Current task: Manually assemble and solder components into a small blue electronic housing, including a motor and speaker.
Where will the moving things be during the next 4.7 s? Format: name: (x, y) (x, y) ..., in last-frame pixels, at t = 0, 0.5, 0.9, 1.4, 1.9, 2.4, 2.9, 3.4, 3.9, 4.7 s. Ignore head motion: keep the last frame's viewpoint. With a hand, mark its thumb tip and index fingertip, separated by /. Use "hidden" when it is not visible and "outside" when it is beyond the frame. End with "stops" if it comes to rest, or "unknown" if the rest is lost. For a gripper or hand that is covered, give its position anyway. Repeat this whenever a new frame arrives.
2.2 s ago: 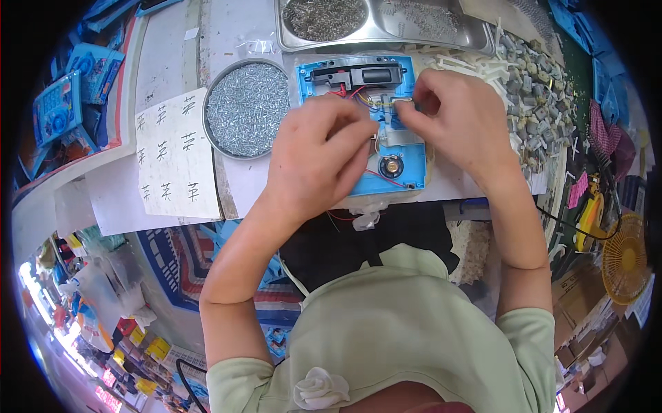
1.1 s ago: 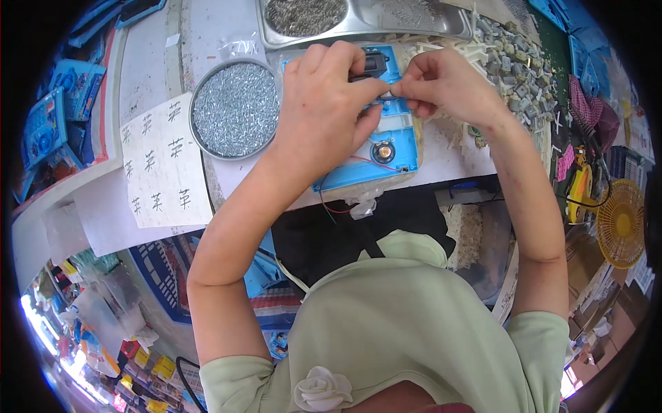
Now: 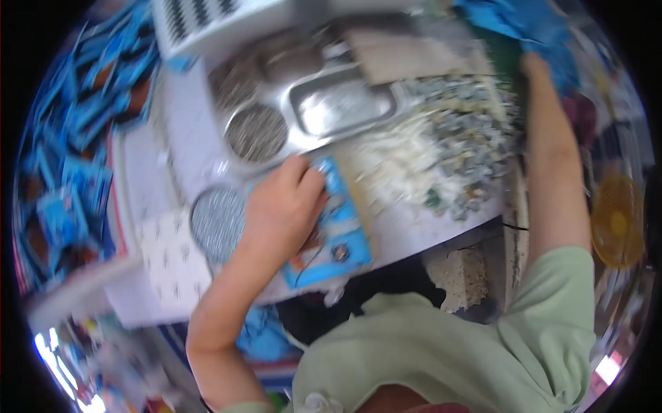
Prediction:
blue plastic back cover: hidden hidden (296, 183) (323, 209) (315, 214) (318, 212) (314, 218) stops
left hand: (320, 195)/(313, 186) (324, 198)/(313, 189) (269, 219)/(282, 195) (303, 236)/(268, 199) (296, 243)/(261, 213) (268, 246)/(257, 228) (223, 224)/(218, 229) (223, 227)/(221, 232) (256, 208)/(250, 218) (269, 204)/(253, 209)

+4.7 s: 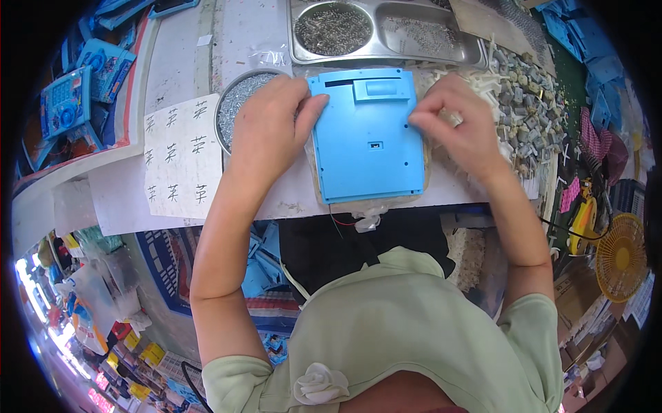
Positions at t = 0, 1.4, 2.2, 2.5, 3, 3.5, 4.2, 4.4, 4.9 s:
grey electric screwdriver: hidden hidden (565, 158) (577, 207) (572, 255) (572, 246) (548, 249) (546, 252) (546, 257)
left hand: (324, 103)/(301, 105) (252, 133)/(247, 129) (414, 180)/(410, 163) (416, 204)/(409, 190) (421, 221)/(412, 211) (376, 194)/(366, 190) (383, 234)/(385, 229) (368, 246)/(370, 243) (416, 212)/(401, 222)

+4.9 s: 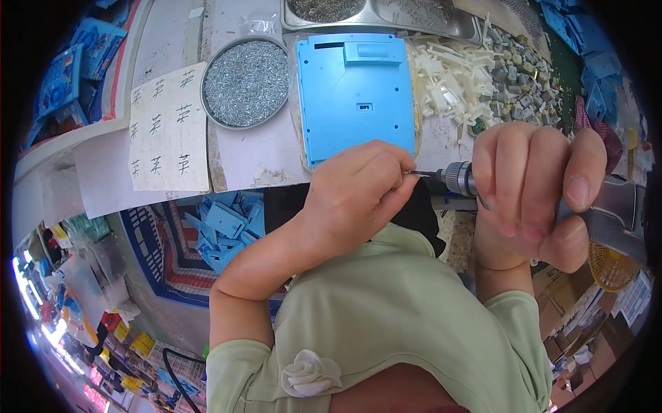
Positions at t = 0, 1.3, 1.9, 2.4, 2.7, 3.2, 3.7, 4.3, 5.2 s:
grey electric screwdriver: (559, 198) (542, 190) (548, 207) (534, 204) (518, 216) (544, 122) (520, 3) (520, 58) (510, 150)
left hand: (406, 177)/(391, 185) (393, 179)/(390, 175) (402, 175)/(399, 174) (355, 119)/(348, 112) (355, 119)/(347, 113) (357, 123)/(348, 118) (357, 128)/(350, 123) (358, 125)/(350, 120) (366, 160)/(364, 148)
right hand: (564, 250)/(579, 195) (539, 230)/(537, 174) (545, 252)/(543, 193) (460, 207)/(472, 171) (442, 215)/(463, 184) (440, 125)/(459, 109) outside/(461, 15) (452, 63)/(447, 33) (540, 278)/(522, 168)

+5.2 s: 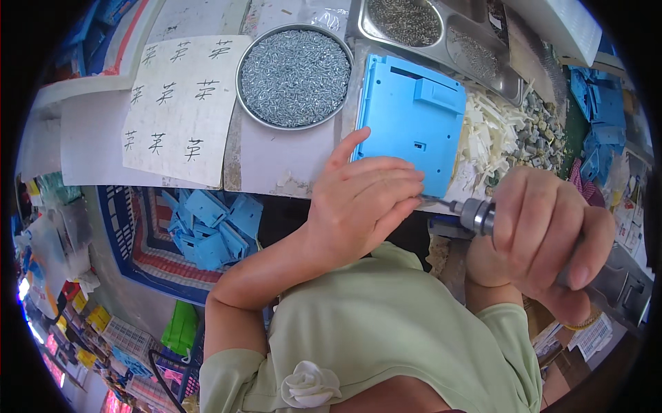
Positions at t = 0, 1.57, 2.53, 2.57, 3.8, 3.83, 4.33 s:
grey electric screwdriver: (564, 258) (570, 204) (521, 26) (520, 25) (544, 199) (542, 204) (513, 164)
left hand: (407, 195)/(413, 187) (391, 160)/(391, 155) (307, 90)/(294, 101) (308, 92)/(294, 105) (350, 134)/(355, 132) (350, 135)/(354, 134) (303, 97)/(297, 87)
right hand: (558, 334)/(569, 275) (582, 292)/(574, 208) (460, 6)/outside (453, 5)/(438, 2) (563, 241)/(498, 120) (561, 247)/(499, 130) (429, 160)/(403, 106)

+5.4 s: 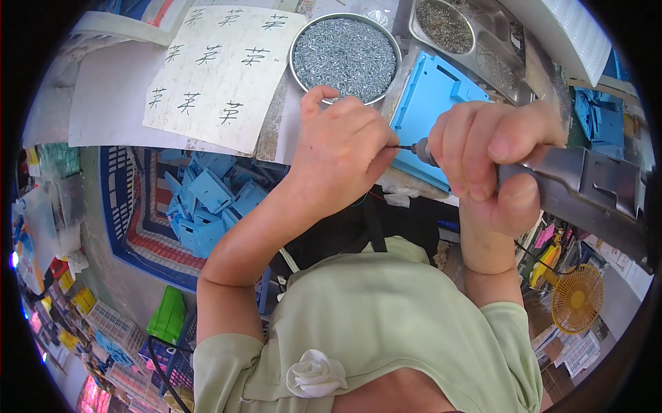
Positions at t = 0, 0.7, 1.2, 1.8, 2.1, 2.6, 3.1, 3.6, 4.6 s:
blue plastic back cover: (429, 116) (440, 114) (430, 123) (424, 122) (231, 113) hidden hidden hidden hidden
grey electric screwdriver: (548, 184) (536, 207) (580, 186) (582, 213) (590, 195) (610, 177) (599, 153) (612, 124) hidden
left hand: (382, 154)/(392, 142) (384, 113)/(424, 99) (434, 138)/(451, 134) (450, 97)/(466, 82) (185, 122)/(147, 108) (158, 202)/(148, 205) unknown
right hand: (536, 200)/(496, 134) (474, 207)/(484, 168) (558, 150)/(559, 140) (580, 207)/(575, 180) (630, 225)/(629, 202) (612, 171)/(607, 139) (583, 147)/(586, 110) (588, 144)/(614, 141) (471, 134)/(459, 141)

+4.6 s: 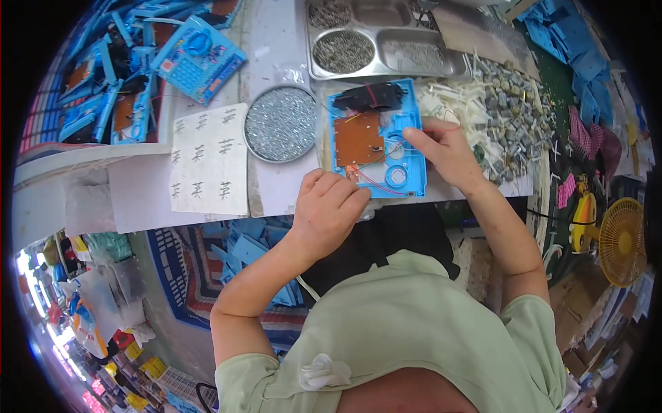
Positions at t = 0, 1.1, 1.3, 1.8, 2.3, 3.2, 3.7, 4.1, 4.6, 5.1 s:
left hand: (359, 201)/(366, 193) (367, 197)/(383, 177) (368, 198)/(381, 177) (398, 224)/(411, 211) (346, 217)/(336, 218) (347, 208)/(347, 197) (346, 210)/(346, 200) (346, 204)/(348, 192) stops
right hand: (402, 130)/(405, 141) (406, 95)/(421, 107) (424, 96)/(430, 106) (432, 249)/(424, 226) (352, 220)/(351, 184) (464, 56)/(460, 46) outside unknown

